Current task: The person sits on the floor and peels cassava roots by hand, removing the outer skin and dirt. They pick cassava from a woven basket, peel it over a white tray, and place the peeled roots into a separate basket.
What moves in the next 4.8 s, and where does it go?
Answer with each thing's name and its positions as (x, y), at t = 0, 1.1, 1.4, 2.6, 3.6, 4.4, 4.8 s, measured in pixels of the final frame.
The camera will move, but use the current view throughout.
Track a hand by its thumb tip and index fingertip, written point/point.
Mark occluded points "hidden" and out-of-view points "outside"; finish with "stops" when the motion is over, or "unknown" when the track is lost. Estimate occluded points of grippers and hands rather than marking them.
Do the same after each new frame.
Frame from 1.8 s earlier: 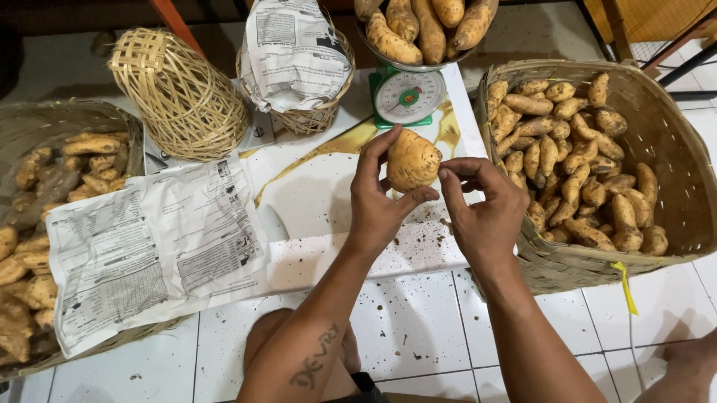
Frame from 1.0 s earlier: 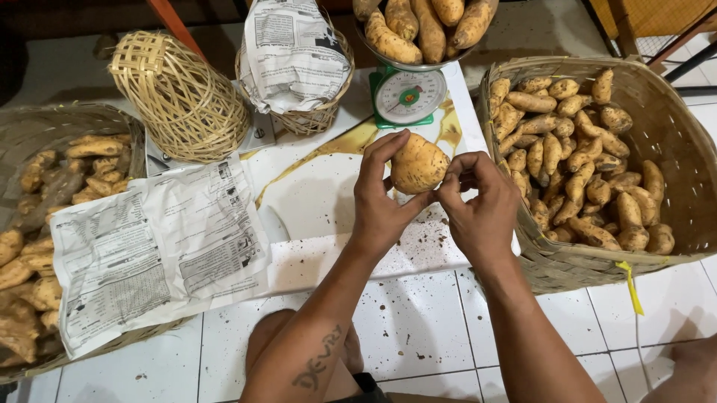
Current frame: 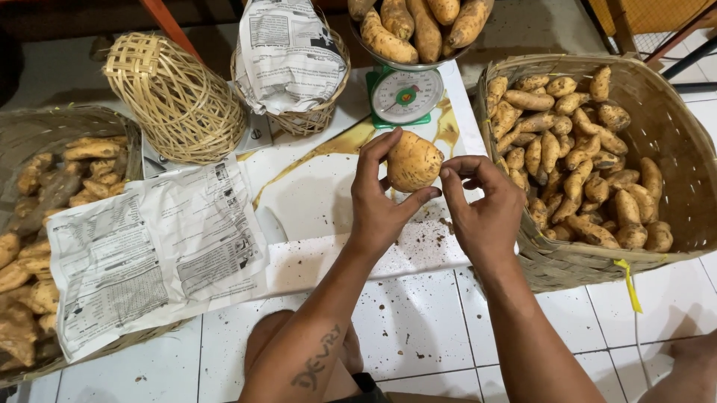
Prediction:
left hand: (441, 189)/(398, 132) (443, 193)/(402, 132) (436, 188)/(398, 128) (433, 184)/(403, 138) (433, 180)/(398, 136) (429, 174)/(413, 145) (430, 173)/(425, 151)
right hand: (447, 173)/(446, 170) (451, 168)/(447, 148) (446, 172)/(442, 155) (445, 164)/(444, 160) (447, 168)/(448, 156) (446, 166)/(448, 161) (461, 164)/(456, 163)

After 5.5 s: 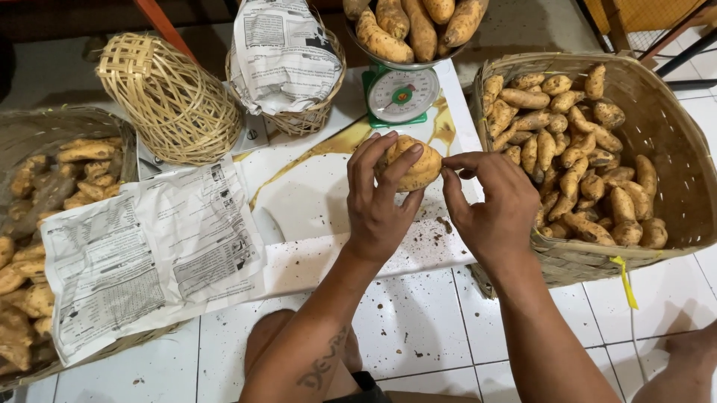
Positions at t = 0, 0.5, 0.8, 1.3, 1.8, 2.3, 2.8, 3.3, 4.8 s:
round yellow-brown tuber: (410, 163) (413, 166) (417, 169) (410, 168) (410, 168) (416, 174) (406, 166) (414, 168) (414, 183)
left hand: (426, 173)/(420, 146) (429, 176)/(421, 149) (432, 181)/(417, 150) (429, 193)/(405, 136) (419, 193)/(414, 142) (422, 194)/(430, 154) (424, 193)/(408, 141) (428, 198)/(427, 143) (386, 158)/(403, 172)
right hand: (454, 165)/(449, 162) (453, 163)/(450, 163) (469, 169)/(459, 172) (450, 172)/(442, 165) (451, 177)/(448, 169) (455, 182)/(454, 182) (448, 180)/(441, 170) (455, 177)/(450, 172) (425, 167)/(416, 148)

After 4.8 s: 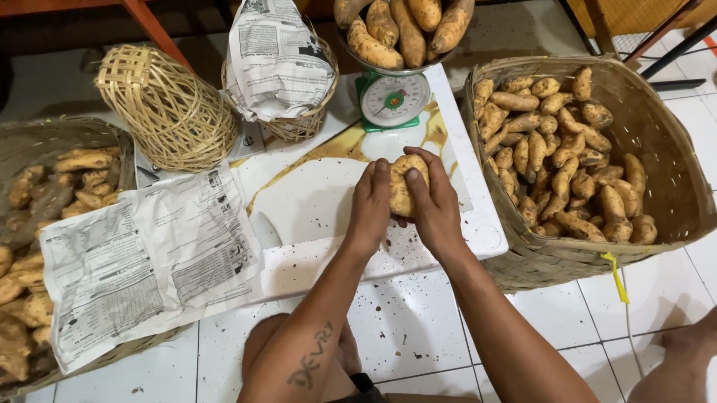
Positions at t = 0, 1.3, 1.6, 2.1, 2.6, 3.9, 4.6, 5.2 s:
round yellow-brown tuber: (407, 184) (403, 178) (415, 166) (420, 167) (416, 166) (424, 162) (416, 161) (403, 163)
left hand: (378, 160)/(396, 174) (370, 170)/(396, 144) (383, 168)/(398, 132) (383, 169)/(396, 141) (380, 168)/(386, 163) (400, 152)/(399, 149) (395, 139)/(405, 131) (388, 145)/(397, 142)
right hand: (416, 168)/(407, 149) (411, 186)/(414, 156) (429, 170)/(425, 143) (424, 173)/(432, 142) (413, 175)/(429, 142) (441, 160)/(436, 140) (418, 167)/(431, 131) (400, 178)/(417, 136)

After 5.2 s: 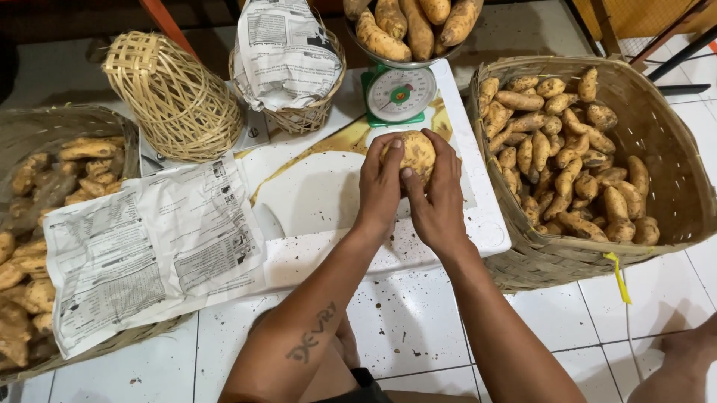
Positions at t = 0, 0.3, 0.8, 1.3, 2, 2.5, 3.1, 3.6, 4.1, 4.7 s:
round yellow-brown tuber: (413, 158) (415, 162) (417, 178) (407, 157) (414, 153) (415, 155) (418, 161) (413, 155) (395, 152) (393, 148)
left hand: (398, 139)/(407, 137) (395, 141)/(406, 145) (403, 145)/(411, 161) (405, 140)/(398, 136) (426, 160)/(405, 126) (418, 154)/(410, 120) (423, 159)/(427, 134) (391, 139)/(394, 130) (387, 142)/(373, 119) (386, 145)/(382, 123)
right hand: (410, 172)/(429, 131) (411, 164)/(418, 130) (430, 149)/(409, 142) (430, 144)/(421, 129) (447, 139)/(434, 125) (459, 138)/(431, 130) (450, 140)/(433, 136) (406, 165)/(430, 144) (401, 167)/(405, 123) (400, 161)/(404, 118)

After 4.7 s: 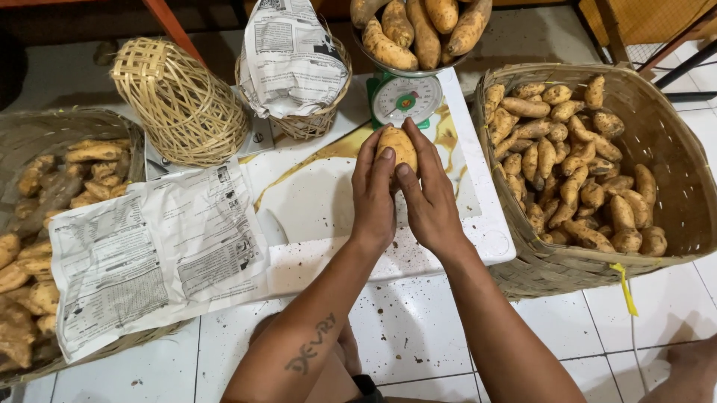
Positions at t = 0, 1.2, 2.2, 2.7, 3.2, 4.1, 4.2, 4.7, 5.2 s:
round yellow-brown tuber: (395, 153) (402, 161) (412, 175) (408, 181) (413, 188) (407, 169) (408, 169) (408, 170) (405, 184)
left hand: (389, 150)/(384, 128) (384, 147)/(397, 133) (399, 153)/(398, 160) (424, 159)/(401, 164) (387, 152)/(403, 167) (390, 153)/(406, 144) (391, 154)/(409, 146) (388, 154)/(408, 146) (381, 148)/(414, 161)
right hand: (403, 167)/(407, 124) (421, 144)/(401, 125) (443, 146)/(415, 146) (438, 146)/(418, 155) (436, 157)/(418, 152) (412, 168)/(415, 154) (411, 169)/(420, 163) (410, 171)/(414, 165) (427, 160)/(407, 136)

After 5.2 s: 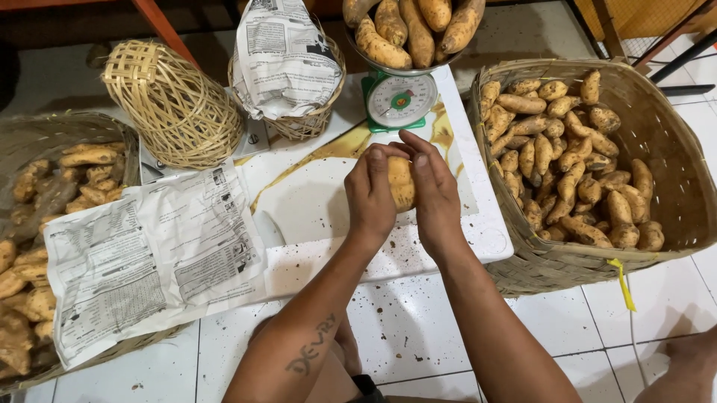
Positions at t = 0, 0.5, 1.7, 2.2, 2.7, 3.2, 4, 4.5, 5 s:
round yellow-brown tuber: (399, 182) (398, 169) (396, 173) (396, 178) (393, 165) (396, 158) (408, 172) (397, 159) (401, 177)
left hand: (375, 146)/(408, 159) (371, 152)/(390, 154) (377, 151)/(400, 150) (377, 155)/(402, 151) (371, 153)/(388, 151) (400, 156)/(389, 146) (381, 153)/(396, 145) (367, 151)/(371, 136) (373, 153)/(394, 123)
right hand: (421, 158)/(400, 133) (389, 177)/(400, 139) (413, 153)/(393, 134) (402, 146)/(381, 160) (403, 150)/(392, 127) (422, 136)/(399, 125) (444, 138)/(404, 144) (398, 153)/(404, 129) (429, 147)/(405, 156)

